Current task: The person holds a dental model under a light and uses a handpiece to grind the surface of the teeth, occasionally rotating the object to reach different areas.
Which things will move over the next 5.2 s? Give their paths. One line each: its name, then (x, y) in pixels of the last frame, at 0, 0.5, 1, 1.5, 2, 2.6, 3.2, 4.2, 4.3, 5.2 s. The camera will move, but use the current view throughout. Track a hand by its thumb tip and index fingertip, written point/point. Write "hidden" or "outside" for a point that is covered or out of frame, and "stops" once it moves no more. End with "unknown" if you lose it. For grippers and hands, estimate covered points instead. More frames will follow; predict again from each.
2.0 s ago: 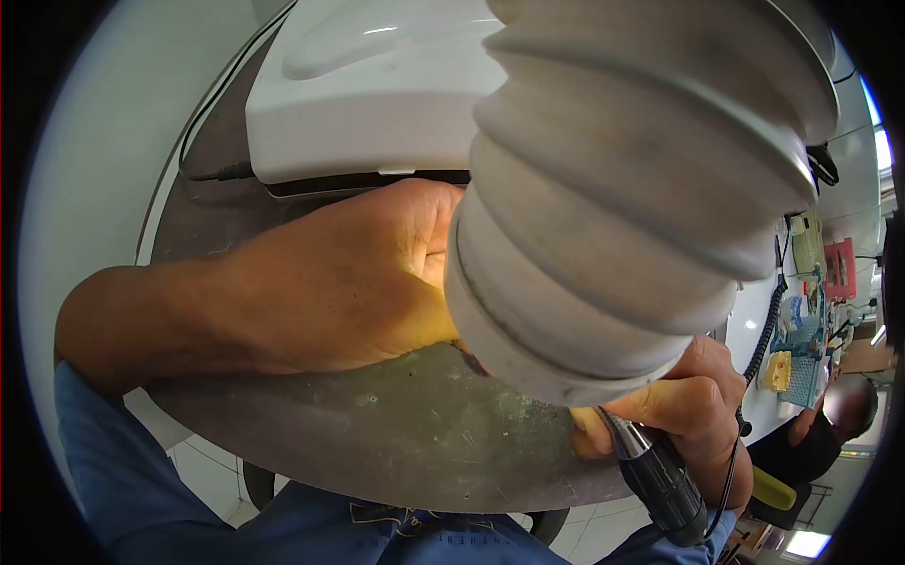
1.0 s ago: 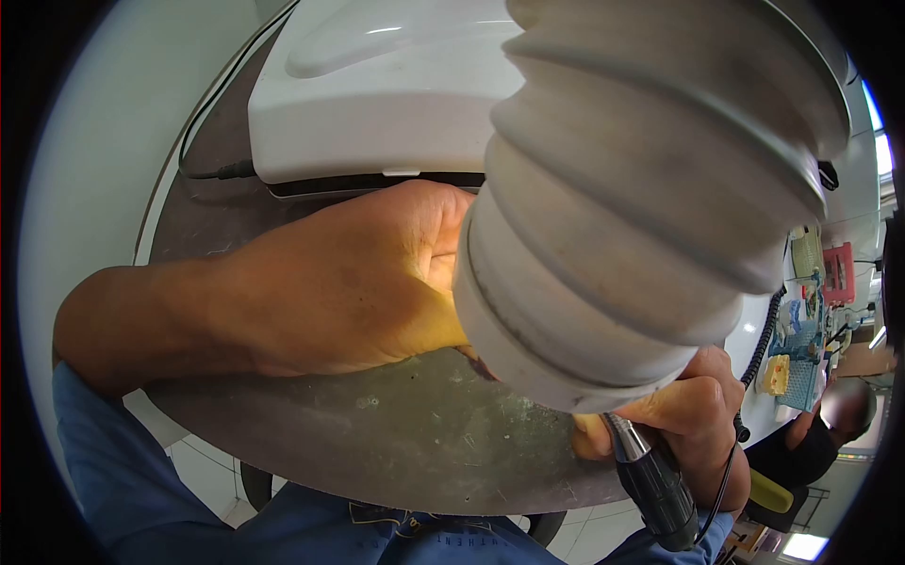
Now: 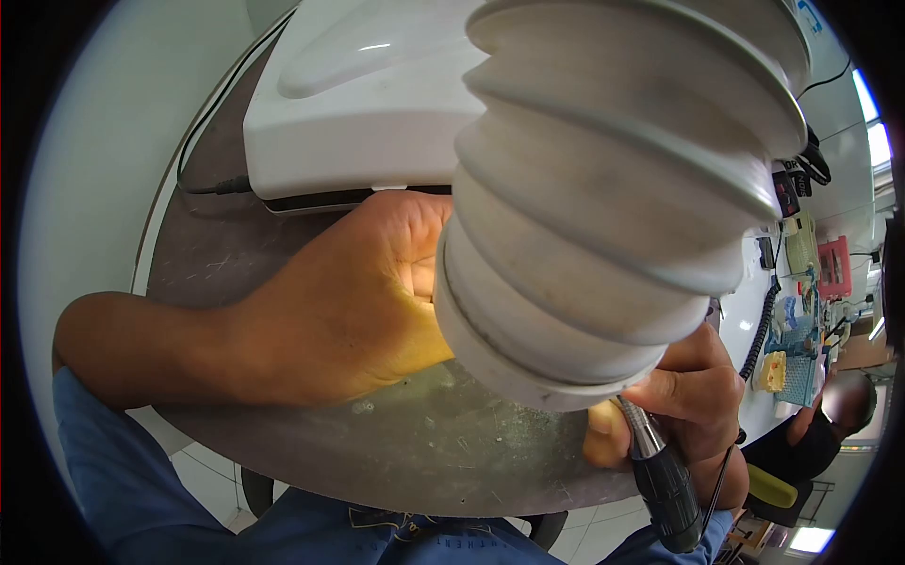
black and silver dental handpiece: (660, 476) (650, 477) (640, 481) (634, 480) (637, 480) stops
left hand: (523, 346)/(560, 271) (547, 363)/(550, 275) (542, 376)/(555, 273) (536, 373)/(538, 269) (546, 356)/(537, 273) (514, 329)/(503, 245) (525, 356)/(502, 264) (518, 340)/(498, 240) (508, 349)/(496, 246) (517, 373)/(502, 293)
right hand: (569, 397)/(614, 346) (557, 404)/(595, 364) (554, 401)/(586, 351) (555, 387)/(585, 355) (556, 395)/(584, 361) (554, 399)/(584, 361) (554, 399)/(578, 363) (542, 419)/(605, 372) (542, 407)/(602, 360) (559, 394)/(592, 358)

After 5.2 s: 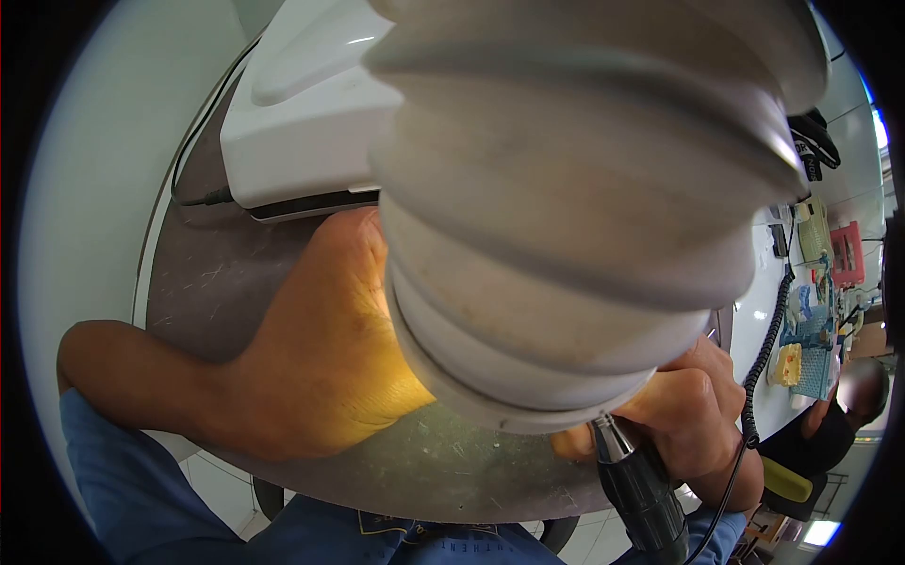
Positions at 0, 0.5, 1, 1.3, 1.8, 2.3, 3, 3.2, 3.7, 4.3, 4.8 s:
black and silver dental handpiece: (638, 490) (634, 494) (631, 493) (631, 494) (626, 496) (628, 495) (633, 493) (658, 492) (654, 490) (638, 496) (641, 496)
left hand: (499, 375)/(481, 288) (495, 349)/(475, 256) (504, 359)/(482, 247) (514, 348)/(486, 233) (506, 357)/(486, 245) (499, 379)/(491, 249) (483, 351)/(461, 229) (507, 365)/(483, 223) (490, 360)/(490, 260) (502, 381)/(490, 263) (513, 371)/(502, 258)
right hand: (549, 397)/(580, 358) (525, 434)/(597, 378) (547, 400)/(576, 368) (529, 434)/(597, 390) (547, 394)/(577, 363) (527, 438)/(596, 384) (533, 425)/(603, 376) (552, 438)/(611, 388) (561, 426)/(589, 366) (535, 442)/(604, 377) (532, 439)/(605, 373)

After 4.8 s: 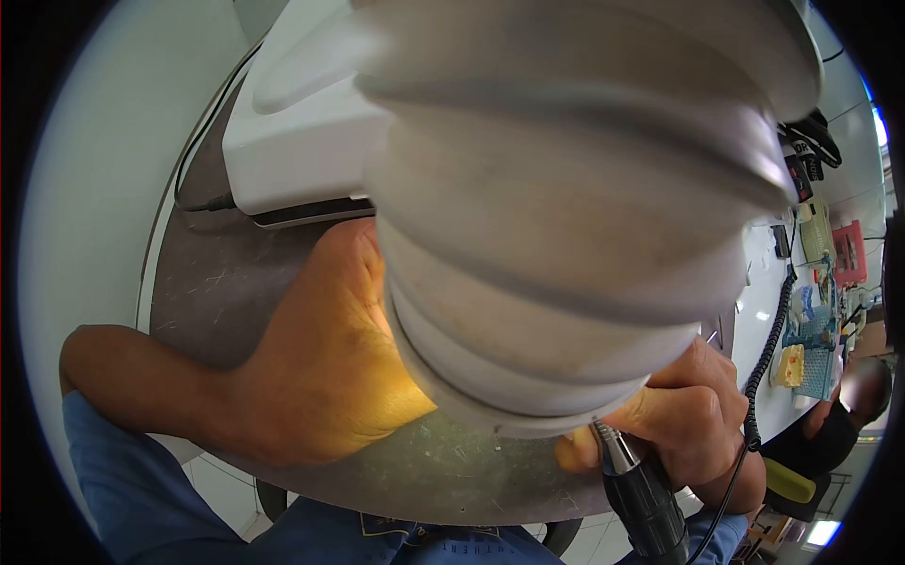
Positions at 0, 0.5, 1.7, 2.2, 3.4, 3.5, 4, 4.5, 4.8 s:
black and silver dental handpiece: (641, 499) (638, 499) (640, 499) (639, 497) (652, 487) (684, 478) (733, 449) (735, 426) (738, 422)
left hand: (513, 375)/(502, 264) (503, 368)/(490, 266) (481, 366)/(486, 265) (486, 363)/(479, 246) (488, 351)/(474, 243) (497, 368)/(494, 251) (500, 359)/(515, 269) (505, 350)/(529, 283) (506, 364)/(538, 310)
right hand: (533, 442)/(604, 377) (535, 447)/(596, 394) (542, 445)/(594, 386) (538, 446)/(597, 391) (549, 440)/(602, 386) (572, 431)/(631, 366) (609, 441)/(654, 365) (631, 432)/(646, 355) (620, 448)/(647, 368)

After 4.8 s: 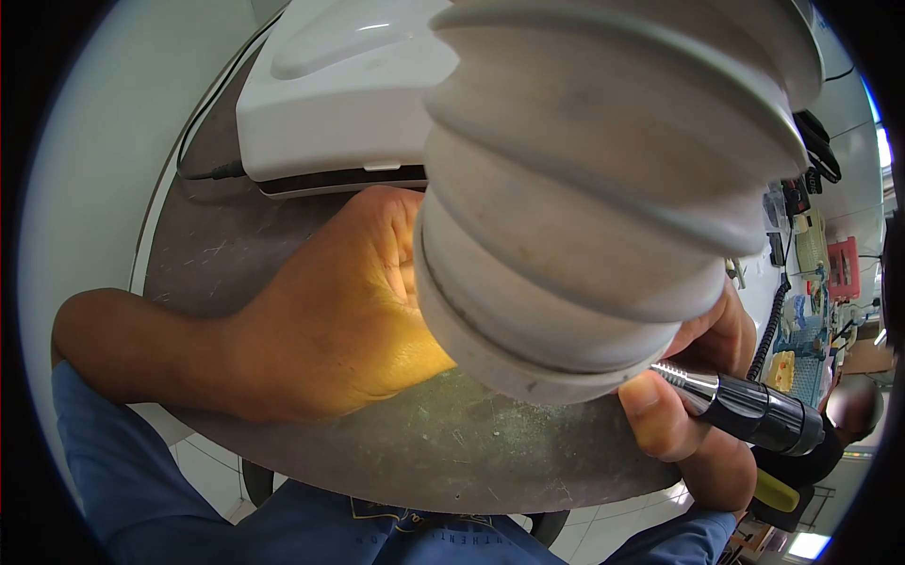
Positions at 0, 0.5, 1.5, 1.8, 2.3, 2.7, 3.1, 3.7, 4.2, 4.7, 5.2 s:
black and silver dental handpiece: (742, 408) (743, 403) (746, 402) (742, 407) (744, 401) (735, 395) (709, 414) (705, 410) (741, 422) (743, 416) (734, 412)
left hand: (518, 345)/(551, 293) (520, 351)/(553, 298) (532, 341)/(559, 287) (516, 349)/(548, 267) (523, 328)/(523, 265) (531, 342)/(530, 274) (549, 357)/(547, 275) (561, 324)/(526, 238) (537, 316)/(568, 245) (506, 332)/(537, 307) (507, 331)/(545, 308)
right hand: (629, 432)/(655, 354) (624, 414)/(645, 344) (646, 423)/(661, 342) (665, 389)/(666, 319) (671, 355)/(669, 289) (646, 345)/(659, 286) (582, 374)/(634, 301) (581, 367)/(635, 288) (632, 409)/(656, 343) (624, 414)/(652, 344) (589, 396)/(631, 346)

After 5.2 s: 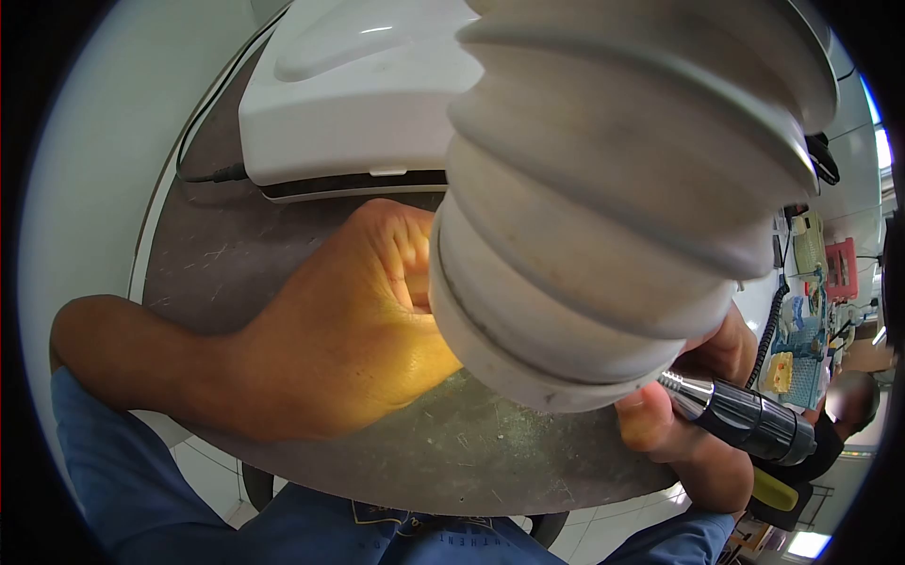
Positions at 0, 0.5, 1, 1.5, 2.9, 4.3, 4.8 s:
black and silver dental handpiece: (735, 415) (737, 414) (742, 417) (737, 419) (688, 472) stops
left hand: (520, 340)/(556, 317) (521, 346)/(541, 331) (516, 343)/(531, 333) (554, 318)/(566, 301) (529, 364)/(556, 279) (538, 354)/(558, 281) (537, 358)/(564, 278)
right hand: (598, 401)/(639, 354) (598, 395)/(638, 357) (639, 424)/(658, 355) (603, 399)/(644, 359) (565, 421)/(627, 370) (559, 432)/(625, 374) (565, 429)/(625, 370)

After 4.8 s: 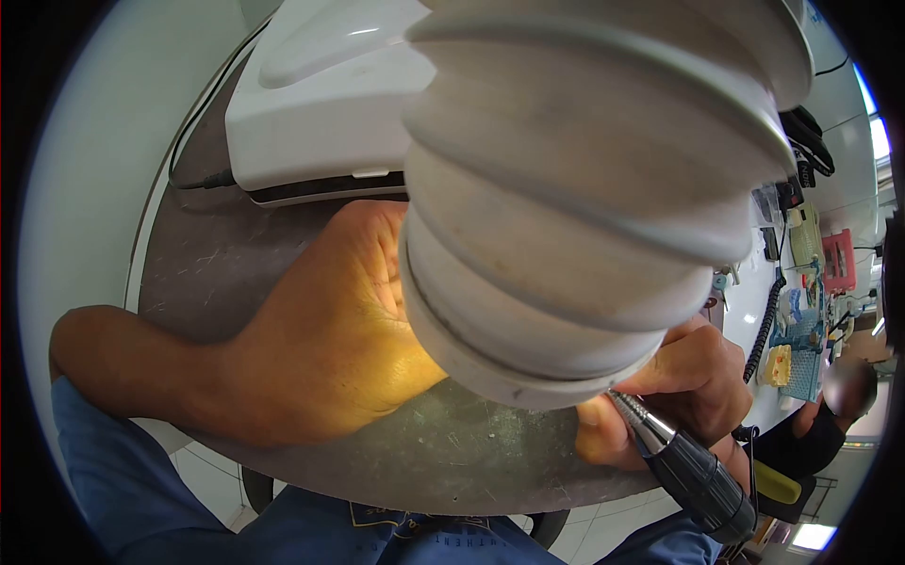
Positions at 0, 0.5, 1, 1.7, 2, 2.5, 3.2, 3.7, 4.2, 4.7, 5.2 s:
black and silver dental handpiece: (684, 468) (695, 461) (684, 473) (671, 479) (670, 475) (671, 477) (669, 477) (664, 478) (735, 423) (716, 430) (716, 440)
left hand: (521, 353)/(546, 271) (521, 342)/(532, 265) (538, 366)/(541, 280) (543, 369)/(535, 267) (532, 368)/(520, 260) (513, 378)/(504, 254) (523, 361)/(513, 245) (533, 370)/(523, 272) (499, 352)/(518, 275) (495, 345)/(512, 311) (513, 340)/(544, 311)
right hand: (552, 425)/(612, 364) (567, 420)/(629, 361) (565, 442)/(620, 366) (538, 448)/(597, 376) (538, 450)/(599, 373) (544, 447)/(601, 378) (539, 439)/(601, 377) (535, 436)/(597, 376) (628, 419)/(652, 353) (581, 432)/(615, 362) (587, 436)/(627, 371)

